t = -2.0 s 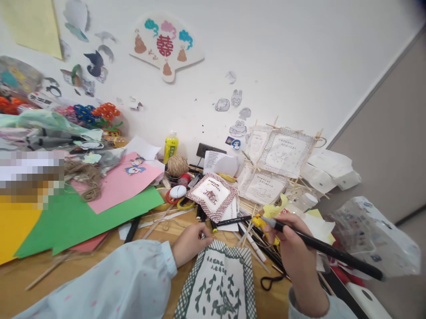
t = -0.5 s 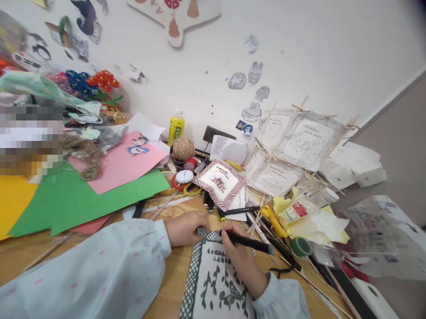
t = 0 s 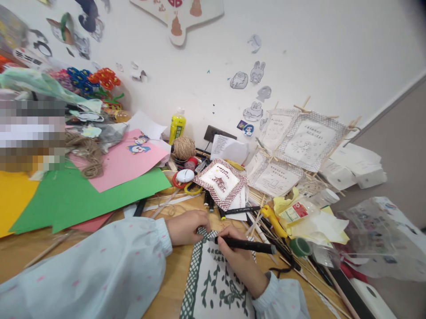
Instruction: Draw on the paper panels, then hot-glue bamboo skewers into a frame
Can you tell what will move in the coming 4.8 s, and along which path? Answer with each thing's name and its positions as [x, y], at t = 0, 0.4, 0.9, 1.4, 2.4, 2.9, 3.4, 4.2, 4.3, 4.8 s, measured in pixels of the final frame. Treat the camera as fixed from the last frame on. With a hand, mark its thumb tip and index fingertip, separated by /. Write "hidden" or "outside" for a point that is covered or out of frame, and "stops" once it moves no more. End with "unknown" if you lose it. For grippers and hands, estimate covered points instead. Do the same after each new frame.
black marker pen: [246, 245] [254, 240] [252, 238] [250, 242] [263, 235] [262, 240] [265, 241] [270, 242] [276, 245] [266, 266]
green-bordered paper panel with willow drawing: [218, 282] [219, 282] [218, 284] [218, 284] [221, 280] [214, 264] [211, 222] [199, 223] stops
left hand: [200, 235]/[209, 236] [199, 235]/[208, 237] [199, 235]/[209, 235] [200, 235]/[209, 235] [199, 233]/[209, 234] [209, 214]/[214, 207] [206, 193]/[201, 184] [206, 247]/[218, 246] [206, 245]/[218, 244] [211, 250]/[221, 240]
right hand: [219, 238]/[219, 244] [228, 230]/[228, 236] [229, 230]/[229, 237] [225, 234]/[226, 242] [241, 223]/[240, 229] [240, 222]/[237, 214] unknown

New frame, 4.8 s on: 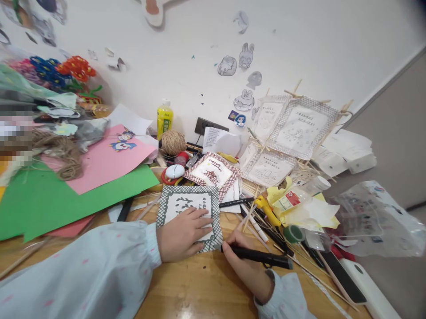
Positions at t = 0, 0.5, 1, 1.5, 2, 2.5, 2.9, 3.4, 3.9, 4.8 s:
black marker pen: [258, 256] [256, 260] [252, 267] [255, 260] [259, 250] [256, 256] [257, 253] [262, 245] [259, 242] [267, 237]
left hand: [204, 245]/[214, 234] [203, 243]/[215, 234] [200, 244]/[217, 234] [201, 245]/[216, 233] [201, 244]/[215, 233] [201, 244]/[216, 233] [202, 244]/[216, 233] [201, 245]/[217, 238] [201, 245]/[218, 238] [201, 230]/[213, 221]
right hand: [224, 241]/[228, 252] [221, 245]/[224, 255] [216, 249]/[218, 258] [221, 241]/[223, 251] [229, 230]/[232, 241] [222, 244]/[226, 253] [225, 240]/[228, 250] [232, 232]/[235, 244] [229, 234]/[233, 245] [238, 224]/[241, 235]

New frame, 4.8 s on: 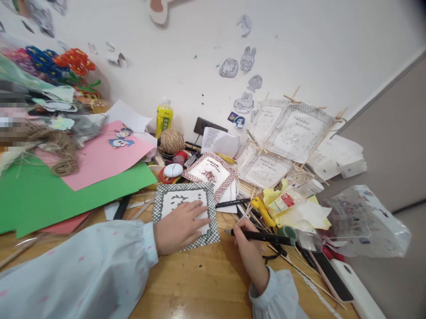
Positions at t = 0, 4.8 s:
black marker pen: [262, 237] [256, 210]
green-bordered paper panel with willow drawing: [186, 214] [246, 228]
red-bordered paper panel with pavilion drawing: [210, 175] [228, 195]
left hand: [198, 229]/[210, 220] [236, 220]/[243, 213]
right hand: [235, 224]/[237, 234] [252, 198]/[260, 192]

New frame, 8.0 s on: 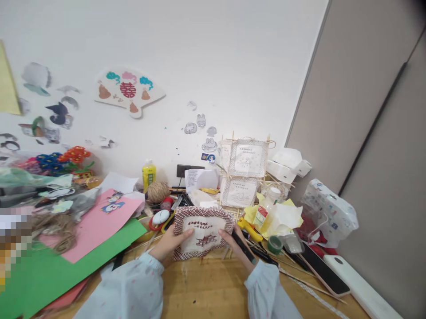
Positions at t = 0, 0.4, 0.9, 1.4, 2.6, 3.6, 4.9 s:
black marker pen: [243, 246] [243, 246] hidden hidden [297, 279] hidden hidden
red-bordered paper panel with pavilion drawing: [204, 234] [204, 235] [214, 222] hidden [199, 213] stops
left hand: [194, 230]/[193, 222] [196, 232]/[196, 227] [198, 225]/[197, 222] [171, 212]/[170, 212] [196, 229]/[196, 226] [242, 274]/[241, 253] [203, 196]/[200, 196]

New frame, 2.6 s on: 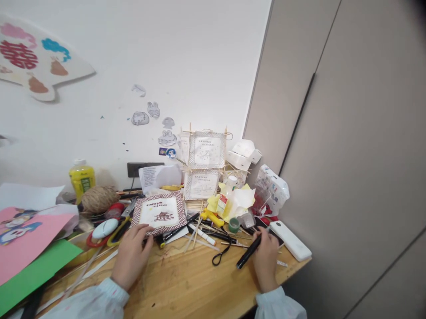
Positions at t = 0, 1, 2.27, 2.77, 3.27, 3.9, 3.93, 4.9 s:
black marker pen: [250, 251] hidden hidden [135, 302] [211, 190] [252, 158] [252, 156] hidden
left hand: [152, 234]/[154, 230] [199, 265]/[199, 245] [160, 197]/[157, 197] unknown

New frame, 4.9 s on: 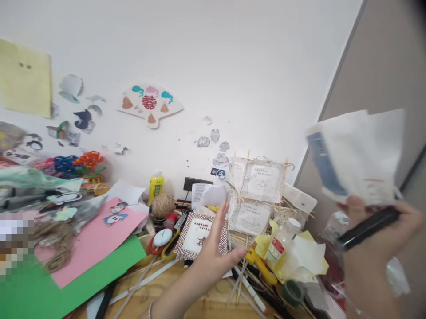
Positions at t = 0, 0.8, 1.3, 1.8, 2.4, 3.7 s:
black marker pen: hidden [260, 266] [299, 257] [266, 263] [372, 232] outside
white folded paper packaging with blue print: hidden [209, 210] [216, 222] [215, 203] [379, 184] [306, 191]
left hand: [240, 244]/[221, 203] [200, 235]/[194, 190] unknown

